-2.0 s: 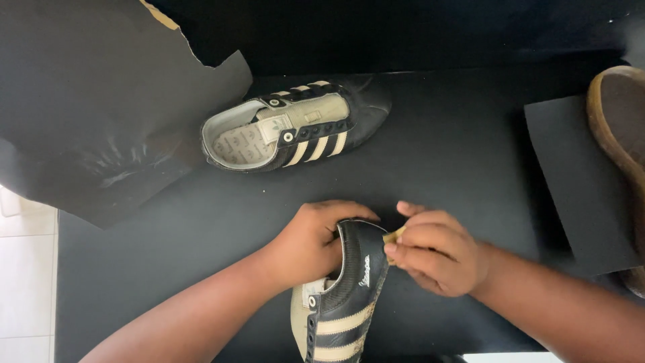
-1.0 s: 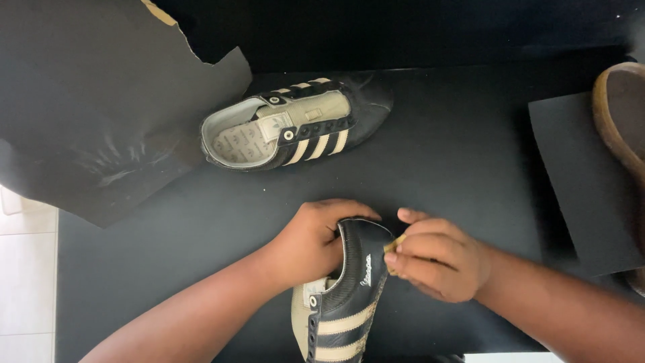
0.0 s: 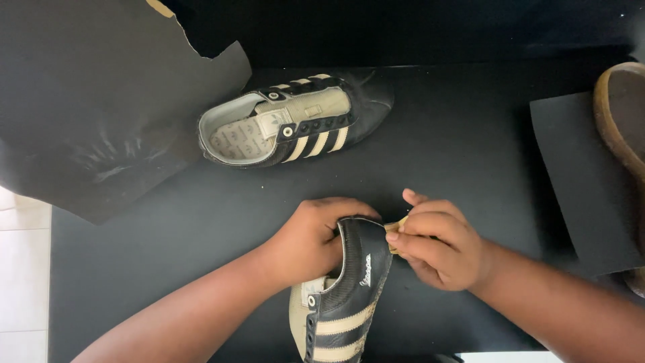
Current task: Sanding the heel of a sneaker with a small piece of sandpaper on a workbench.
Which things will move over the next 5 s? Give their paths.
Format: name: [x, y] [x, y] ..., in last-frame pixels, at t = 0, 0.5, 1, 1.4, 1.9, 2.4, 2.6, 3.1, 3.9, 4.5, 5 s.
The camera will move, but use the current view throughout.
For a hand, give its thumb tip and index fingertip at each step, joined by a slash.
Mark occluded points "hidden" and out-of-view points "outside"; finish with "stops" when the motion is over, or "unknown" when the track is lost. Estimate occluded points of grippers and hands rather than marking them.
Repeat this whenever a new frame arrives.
small folded piece of sandpaper: [394, 227] [389, 249] [392, 226] [390, 243] [393, 223] [390, 252] [393, 228] [387, 270] [389, 249] [384, 269] [393, 232]
left hand: [364, 231]/[377, 219] [364, 230]/[379, 218] [358, 231]/[380, 225] [353, 232]/[380, 223] [365, 232]/[377, 216] [356, 232]/[379, 224] [356, 233]/[379, 224] [351, 231]/[379, 225] [356, 232]/[378, 220] [349, 228]/[378, 222] [364, 229]/[379, 216]
right hand: [401, 248]/[390, 240] [390, 270]/[383, 266] [402, 251]/[389, 237] [388, 264]/[389, 259] [396, 248]/[389, 240] [387, 268]/[388, 265] [402, 252]/[389, 239] [381, 286]/[390, 287] [385, 270]/[384, 260] [383, 295]/[380, 281] [388, 255]/[387, 253]

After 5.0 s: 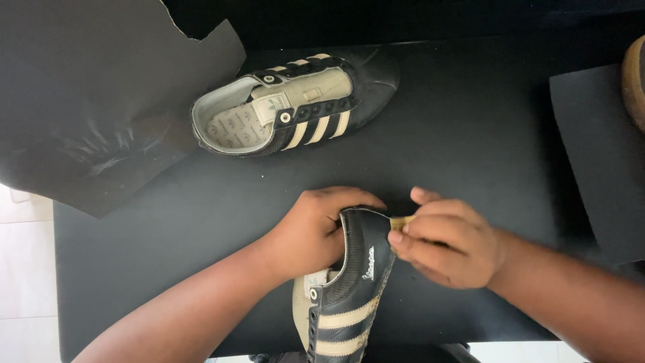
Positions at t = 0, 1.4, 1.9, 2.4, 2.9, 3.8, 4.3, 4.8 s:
black sneaker with cream stripes: [346, 287] [346, 288] [346, 287] [348, 286] [345, 276] [349, 278] stops
small folded piece of sandpaper: [399, 223] [397, 222] [399, 231] [407, 222] [403, 212] [403, 206] [401, 211] [399, 243]
left hand: [369, 219]/[384, 206] [366, 222]/[385, 216] [374, 220]/[384, 210] [376, 221]/[387, 211] [366, 206]/[377, 189] [367, 207]/[375, 182] [360, 209]/[379, 184] [357, 204]/[379, 183]
right hand: [394, 247]/[393, 245] [411, 253]/[395, 235] [408, 246]/[394, 237] [419, 225]/[404, 217] [415, 215]/[397, 201] [410, 208]/[397, 196] [409, 212]/[394, 199] [409, 265]/[385, 248]

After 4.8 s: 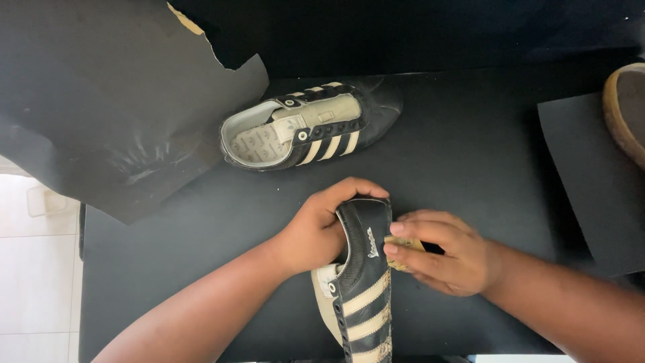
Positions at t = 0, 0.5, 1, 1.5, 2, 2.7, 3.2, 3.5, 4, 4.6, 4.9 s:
small folded piece of sandpaper: [403, 250] [403, 247] [398, 258] [408, 241] [404, 235] [399, 246] [404, 242] [402, 248] [401, 245] [404, 234] [403, 232]
left hand: [364, 215]/[384, 194] [363, 215]/[384, 196] [355, 216]/[383, 196] [362, 215]/[383, 196] [362, 215]/[384, 196] [364, 215]/[384, 196] [362, 214]/[383, 195] [352, 218]/[384, 196] [359, 218]/[386, 195] [358, 216]/[386, 195] [348, 221]/[387, 200]
right hand: [412, 271]/[390, 255] [411, 265]/[392, 250] [397, 268]/[392, 253] [417, 257]/[419, 245] [402, 250]/[409, 243] [408, 246]/[408, 241] [412, 254]/[406, 250] [408, 266]/[402, 260] [401, 261]/[400, 247] stops

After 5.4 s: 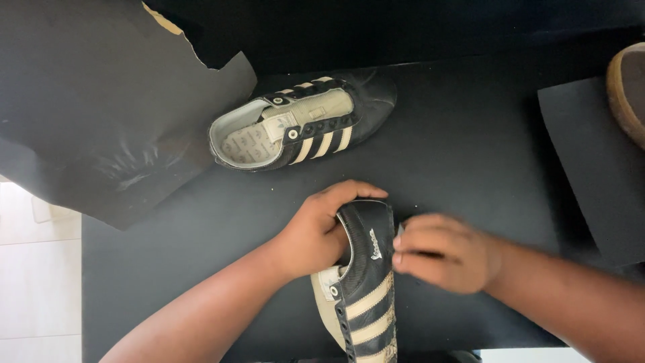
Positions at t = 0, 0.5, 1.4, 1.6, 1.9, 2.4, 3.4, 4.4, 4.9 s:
small folded piece of sandpaper: [399, 234] [398, 235] [402, 217] [400, 228] [400, 228] [400, 227] [401, 226] [400, 233] [401, 220]
right hand: [404, 262]/[398, 256] [402, 269]/[398, 266] [405, 247]/[396, 243] [400, 258]/[395, 258] [401, 261]/[395, 259] [402, 258]/[396, 260] [398, 259]/[395, 259] [401, 268]/[394, 268] [401, 254]/[395, 251]

